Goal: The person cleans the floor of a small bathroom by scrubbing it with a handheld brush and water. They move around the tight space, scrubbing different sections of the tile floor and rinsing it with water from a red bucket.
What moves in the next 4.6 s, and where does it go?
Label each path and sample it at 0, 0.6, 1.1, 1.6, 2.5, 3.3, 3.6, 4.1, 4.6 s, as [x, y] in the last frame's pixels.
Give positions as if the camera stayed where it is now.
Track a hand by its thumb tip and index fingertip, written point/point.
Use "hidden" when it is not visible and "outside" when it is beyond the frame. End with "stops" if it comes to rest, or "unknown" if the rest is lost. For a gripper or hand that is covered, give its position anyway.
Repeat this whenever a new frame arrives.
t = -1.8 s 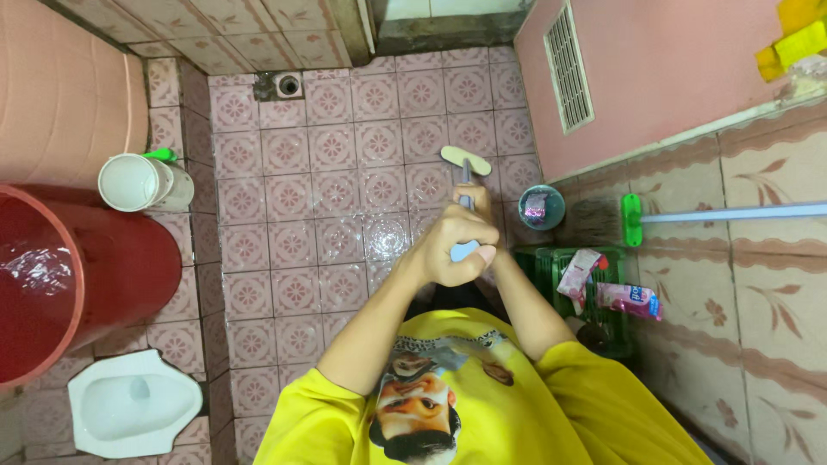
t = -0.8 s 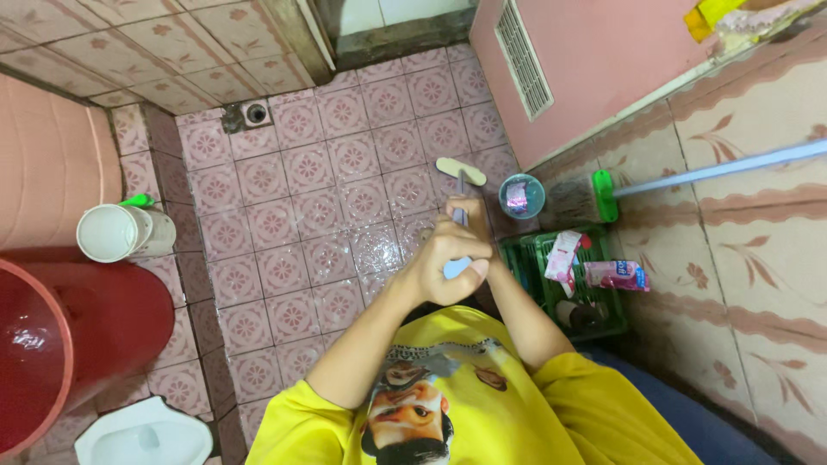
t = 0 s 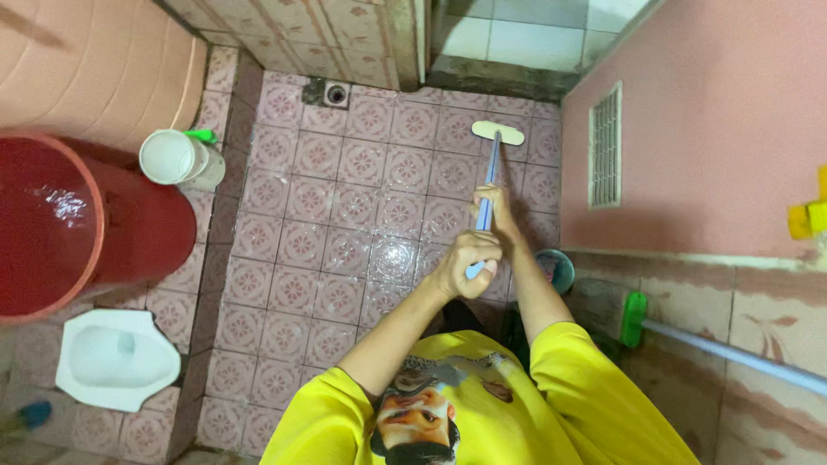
long blue-handled scrub brush with cream head: [491, 176] [438, 111] [420, 109] [377, 71] [295, 37] [244, 27] outside outside outside
left hand: [492, 269]/[480, 267] [501, 192]/[492, 198] [495, 175]/[486, 180] [458, 146]/[449, 149] [365, 92]/[353, 103] [295, 60]/[284, 71] [297, 35]/[290, 44] outside outside
right hand: [474, 191]/[477, 180] [450, 143]/[443, 136] [429, 157]/[431, 147] [397, 124]/[399, 109] [334, 111]/[346, 98] [288, 76]/[299, 71] [289, 55]/[296, 54] [292, 21]/[302, 14] [312, 31]/[320, 14]

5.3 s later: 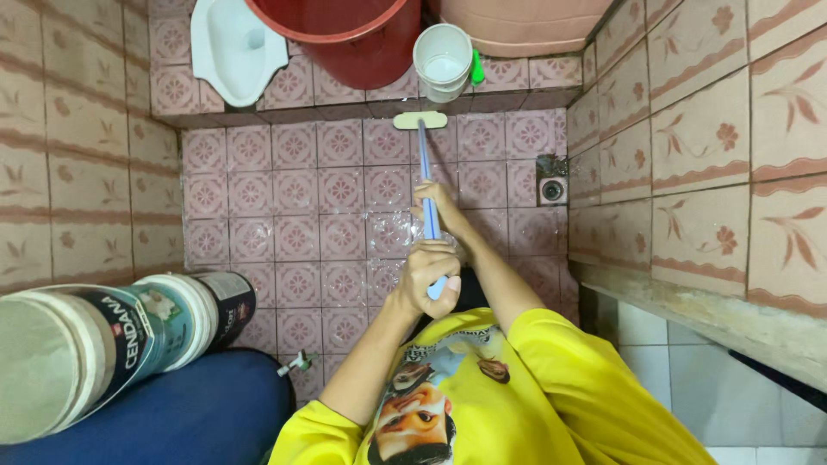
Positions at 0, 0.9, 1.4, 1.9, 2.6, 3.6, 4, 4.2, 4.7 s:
long blue-handled scrub brush with cream head: [425, 169] [446, 230] [499, 233] [533, 235] [541, 253] [551, 268] [539, 285] [528, 303] [471, 339]
left hand: [456, 278]/[446, 277] [446, 340]/[434, 337] [489, 345]/[474, 342] [542, 353]/[525, 350] [560, 385]/[543, 381] [566, 397]/[548, 393] [551, 431]/[531, 425] [534, 424]/[517, 419] [451, 464]/[438, 452]
right hand: [419, 206]/[427, 209] [437, 246]/[445, 251] [473, 250]/[480, 255] [498, 249]/[507, 254] [497, 271]/[513, 274] [495, 278]/[512, 281] [489, 295]/[506, 299] [478, 297]/[496, 306] [440, 323]/[450, 331]

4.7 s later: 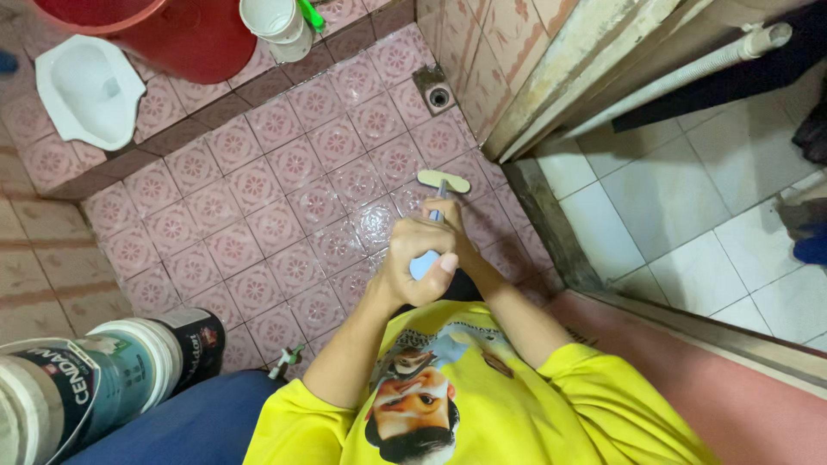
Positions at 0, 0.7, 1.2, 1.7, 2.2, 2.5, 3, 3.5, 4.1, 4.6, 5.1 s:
long blue-handled scrub brush with cream head: [441, 194] [466, 232] [422, 224] [457, 188] [480, 99] [477, 82] [428, 48] outside [312, 49] [310, 42] [322, 38]
left hand: [448, 262]/[435, 265] [412, 301]/[406, 301] [495, 305]/[478, 305] [522, 260]/[510, 266] [554, 148]/[548, 153] [578, 117]/[568, 120] [499, 87]/[491, 93] [447, 30]/[442, 39] [407, 46]/[400, 56] [393, 27]/[388, 39] outside/[408, 9]
right hand: [421, 222]/[433, 224] [432, 237]/[449, 246] [437, 267]/[430, 239] [455, 215]/[452, 205] [475, 129]/[471, 125] [487, 127]/[480, 118] [436, 99]/[431, 84] [416, 52]/[416, 33] [359, 104]/[364, 89] [354, 93]/[361, 85] [368, 87]/[367, 74]

